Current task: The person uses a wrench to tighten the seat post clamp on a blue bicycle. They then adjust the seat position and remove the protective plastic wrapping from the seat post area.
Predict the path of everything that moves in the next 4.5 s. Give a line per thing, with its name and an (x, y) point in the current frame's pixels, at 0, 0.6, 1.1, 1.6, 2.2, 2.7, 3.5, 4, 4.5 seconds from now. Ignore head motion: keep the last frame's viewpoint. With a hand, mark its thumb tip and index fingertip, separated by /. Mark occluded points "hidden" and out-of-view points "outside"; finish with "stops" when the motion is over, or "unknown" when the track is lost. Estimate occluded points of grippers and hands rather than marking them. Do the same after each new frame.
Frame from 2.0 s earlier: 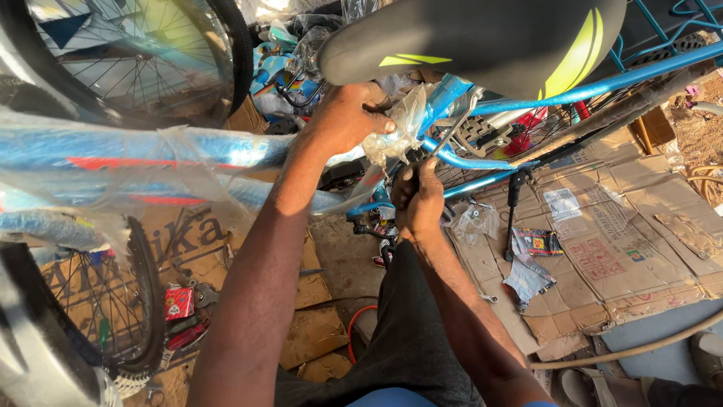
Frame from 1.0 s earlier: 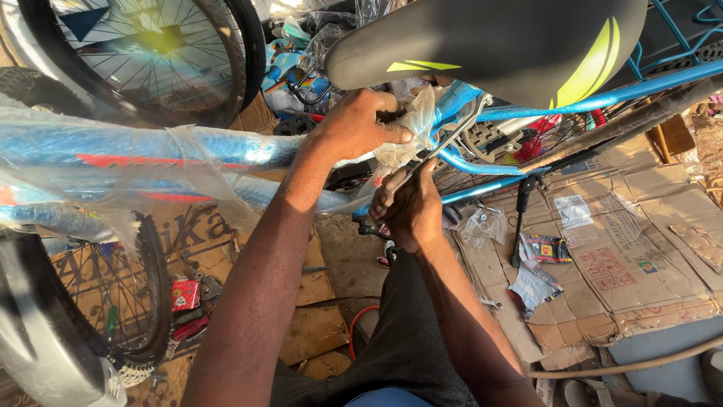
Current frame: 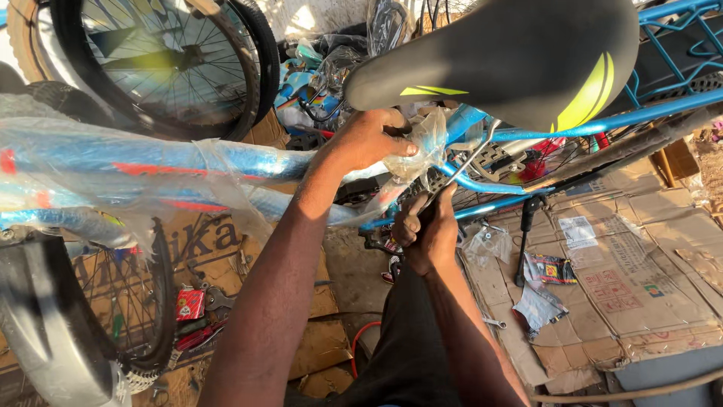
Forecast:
long silver ring wrench: (451, 179) (430, 174) (453, 184) (444, 176) (472, 175) (445, 176) (403, 138) (477, 336) hidden
right hand: (459, 185)/(417, 211) (435, 178)/(406, 198) (459, 188)/(420, 212) (445, 191)/(416, 210) (476, 182)/(433, 203) (446, 185)/(404, 207) (427, 162)/(386, 187) (486, 351)/(489, 368) (458, 327)/(461, 316)

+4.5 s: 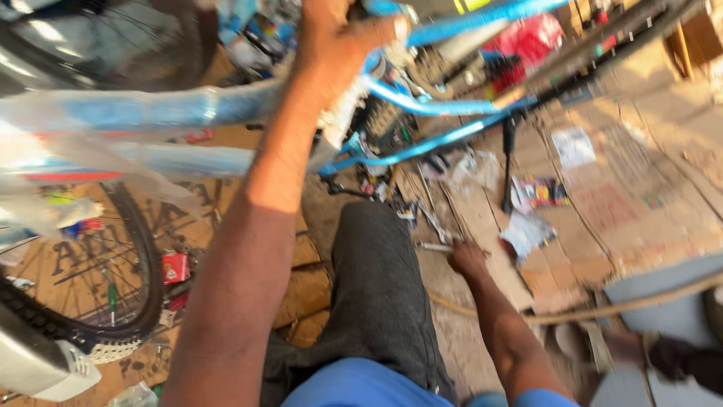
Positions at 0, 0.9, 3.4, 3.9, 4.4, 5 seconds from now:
long silver ring wrench: (452, 249) (395, 81) (374, 71) (388, 47) (400, 13) (446, 52)
right hand: (448, 249)/(452, 238) (433, 83)/(405, 85) (454, 77)/(400, 119) (443, 12)/(394, 28) outside (471, 54)/(438, 73)

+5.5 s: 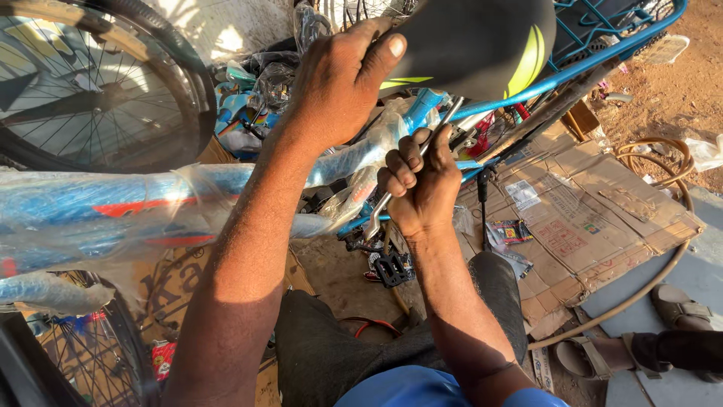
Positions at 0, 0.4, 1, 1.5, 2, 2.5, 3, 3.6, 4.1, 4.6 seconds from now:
long silver ring wrench: (412, 165) (398, 145) (445, 138) (418, 164) (402, 148) (409, 153) (434, 156) (407, 155) stops
black bicycle saddle with lime stripes: (463, 45) (461, 39) (454, 23) (460, 25) (465, 29) (466, 31) (467, 33) (461, 47) (462, 30) (464, 28)
left hand: (398, 39)/(390, 30) (397, 40)/(388, 24) (388, 45)/(374, 26) (392, 43)/(377, 26) (396, 51)/(383, 31) (396, 52)/(383, 29) (400, 48)/(384, 27) (403, 52)/(387, 31) (397, 50)/(380, 29) (395, 50)/(380, 28)
right hand: (453, 127)/(423, 139) (446, 113)/(421, 122) (459, 110)/(434, 145) (454, 134)/(421, 150) (440, 121)/(404, 135) (430, 137)/(399, 151) (464, 134)/(431, 153) (454, 122)/(422, 136) (452, 126)/(419, 141) (457, 115)/(434, 127)

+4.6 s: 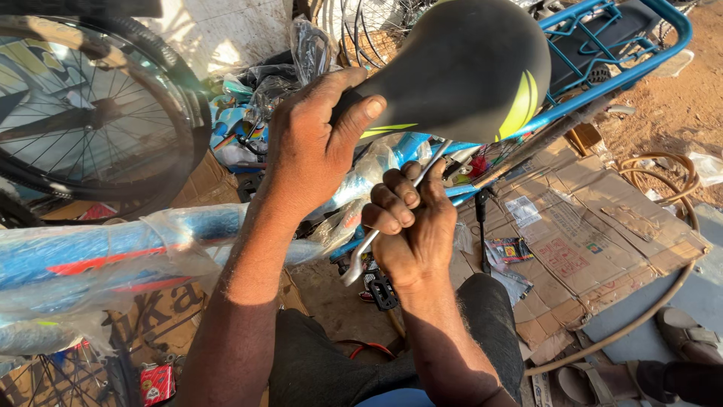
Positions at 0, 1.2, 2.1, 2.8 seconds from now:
long silver ring wrench: (398, 201) (445, 177) (409, 205) (421, 189)
right hand: (448, 161)/(423, 176) (451, 153)/(423, 178) (452, 165)/(414, 189) (451, 157)/(413, 184)

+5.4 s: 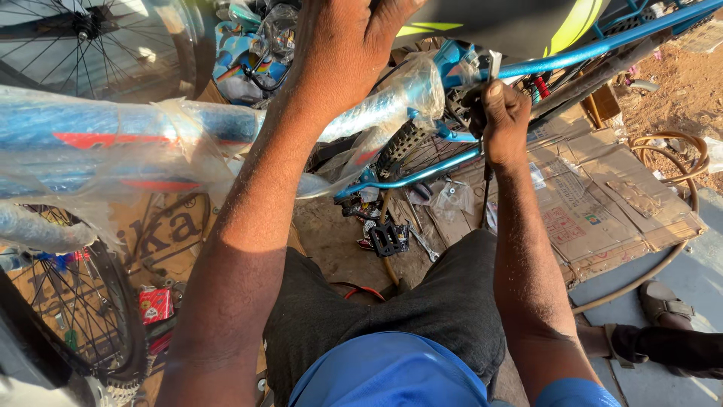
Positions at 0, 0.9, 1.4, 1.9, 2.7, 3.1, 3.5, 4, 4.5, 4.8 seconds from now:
long silver ring wrench: (489, 111) (627, 66) (616, 48) (608, 64) (623, 49) (627, 56) (625, 61) (593, 66) (488, 149) (493, 120)
black bicycle saddle with lime stripes: (497, 14) outside outside outside outside outside outside outside outside outside
left hand: (407, 0)/outside (225, 45)/(246, 10) outside outside outside outside outside outside outside outside
right hand: (501, 82)/(468, 104) (611, 67)/(594, 79) outside/(589, 4) (578, 10)/(592, 10) outside/(600, 0) outside/(605, 8) (589, 10)/(602, 9) (547, 21)/outside (507, 130)/(484, 126) (517, 85)/(478, 92)

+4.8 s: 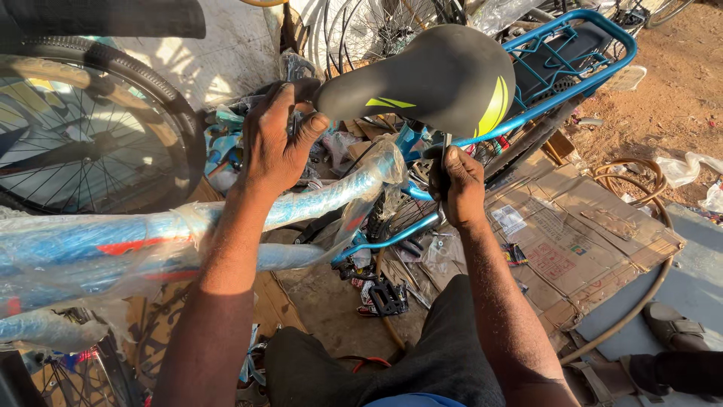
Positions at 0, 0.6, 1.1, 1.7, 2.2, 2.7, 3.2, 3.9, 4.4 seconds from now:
long silver ring wrench: (444, 179) (442, 174) (414, 183) (444, 178) (445, 170) (393, 183) (426, 178) (431, 169) (424, 188)
left hand: (328, 116)/(311, 90) (313, 116)/(346, 146) (316, 115)/(367, 151) (372, 187)/(350, 169) (372, 188)/(352, 178) (357, 183)/(355, 179) (373, 181)/(355, 159) (376, 183)/(360, 173) (362, 190)/(351, 185)
right hand: (454, 151)/(428, 158) (443, 153)/(427, 164) (425, 167)/(403, 184) (451, 162)/(429, 180) (443, 159)/(429, 171) (418, 167)/(390, 183) (440, 165)/(412, 185) (429, 169)/(417, 180) (427, 184)/(417, 195)

